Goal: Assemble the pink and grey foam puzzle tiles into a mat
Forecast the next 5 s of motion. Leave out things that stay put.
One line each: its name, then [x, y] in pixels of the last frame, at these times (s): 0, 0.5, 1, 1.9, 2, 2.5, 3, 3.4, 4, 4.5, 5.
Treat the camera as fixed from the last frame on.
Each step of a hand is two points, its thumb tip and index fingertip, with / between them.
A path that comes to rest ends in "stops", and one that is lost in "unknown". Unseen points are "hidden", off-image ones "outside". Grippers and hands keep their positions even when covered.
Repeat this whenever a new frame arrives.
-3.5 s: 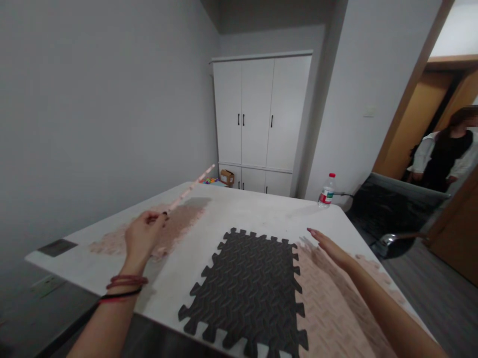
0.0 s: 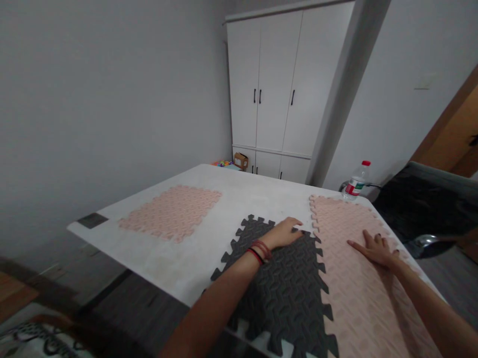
pink foam puzzle tile: [175, 211] [175, 211] [232, 174] [287, 207] stops
left hand: [302, 233]/[303, 226] [183, 238]/[175, 241] [215, 198]/[214, 198] [260, 216]/[257, 209] [260, 216]/[257, 209] [272, 212]/[269, 202] [272, 214]/[271, 206] [277, 218]/[272, 205] [274, 215]/[271, 205] unknown

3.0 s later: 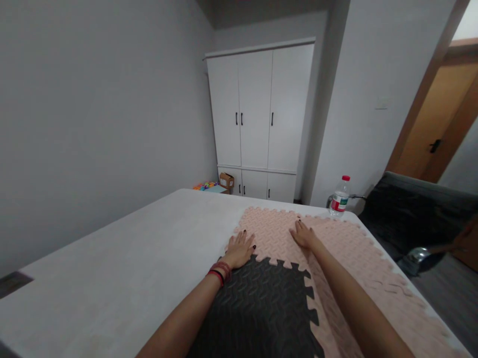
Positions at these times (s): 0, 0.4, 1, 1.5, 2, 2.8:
right hand: [292, 227]/[296, 218] [310, 230]/[312, 223] [315, 233]/[318, 225] [297, 218]/[299, 213] [302, 218]/[299, 216] [302, 227]/[301, 221]

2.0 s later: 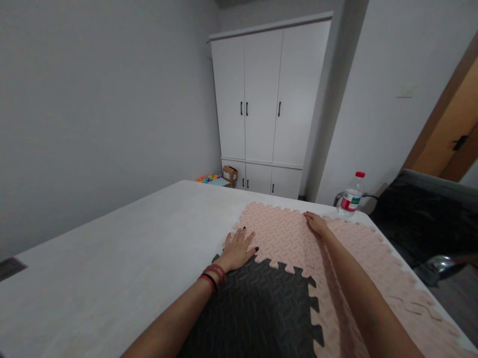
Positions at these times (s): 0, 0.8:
right hand: [308, 217]/[304, 214] [308, 227]/[307, 220]

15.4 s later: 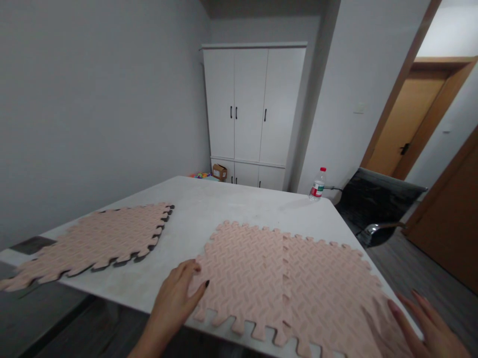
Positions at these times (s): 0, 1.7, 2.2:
left hand: [204, 282]/[202, 273] [162, 261]/[160, 255] unknown
right hand: [392, 316]/[389, 298] [272, 253]/[278, 237] [271, 251]/[278, 236]

